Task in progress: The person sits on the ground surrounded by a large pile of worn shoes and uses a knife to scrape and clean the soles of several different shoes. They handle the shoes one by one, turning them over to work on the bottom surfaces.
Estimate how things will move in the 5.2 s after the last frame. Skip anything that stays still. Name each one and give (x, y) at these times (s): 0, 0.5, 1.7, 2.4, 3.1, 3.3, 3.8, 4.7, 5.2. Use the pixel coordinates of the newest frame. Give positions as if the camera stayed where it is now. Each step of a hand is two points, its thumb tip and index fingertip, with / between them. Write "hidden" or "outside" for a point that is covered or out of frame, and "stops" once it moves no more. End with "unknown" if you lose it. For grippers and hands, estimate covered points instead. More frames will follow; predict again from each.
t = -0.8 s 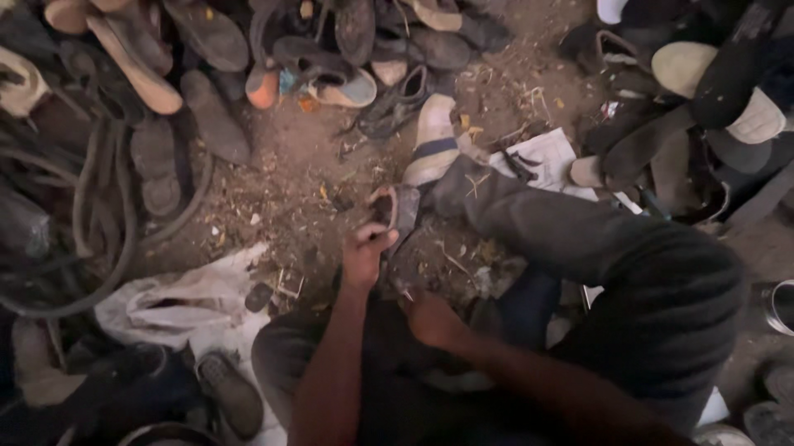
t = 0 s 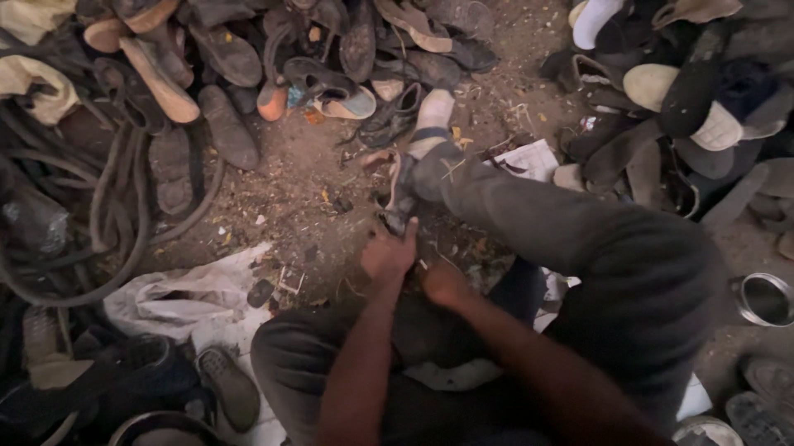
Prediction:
worn dark shoe: (399, 204) (390, 212) (375, 241) (372, 239) (362, 265) (355, 264) (285, 353) (390, 199) (410, 181)
knife: (422, 264) (431, 283) (436, 236) (409, 216) (423, 265) (416, 257) (460, 299) (422, 251) (427, 240)
left hand: (415, 223)/(369, 224) (420, 229)/(389, 234) (385, 258)/(380, 255) (388, 265)/(374, 273) (390, 286)/(374, 271) (387, 287)/(374, 279) (339, 359)/(321, 346) (395, 226)/(369, 216) (404, 237)/(388, 219)
right hand: (421, 281)/(427, 282) (439, 309)/(438, 309) (449, 269)/(451, 256) (425, 254)/(426, 250) (437, 281)/(417, 254) (434, 283)/(426, 273) (491, 327)/(467, 295) (439, 274)/(437, 270) (436, 254)/(429, 239)

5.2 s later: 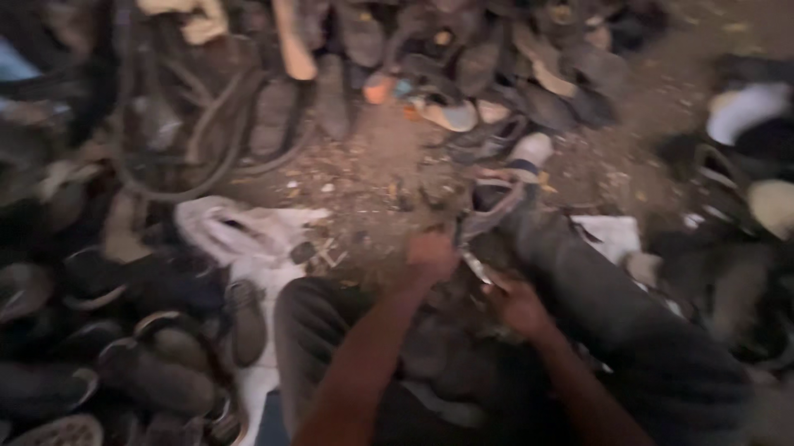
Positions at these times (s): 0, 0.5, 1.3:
knife: (479, 270) (485, 299) (482, 313)
left hand: (458, 258)/(448, 236) (445, 248)/(445, 237) (623, 219)/(633, 180)
right hand: (483, 287)/(481, 269) (499, 326)/(499, 312) (490, 336)/(487, 316)

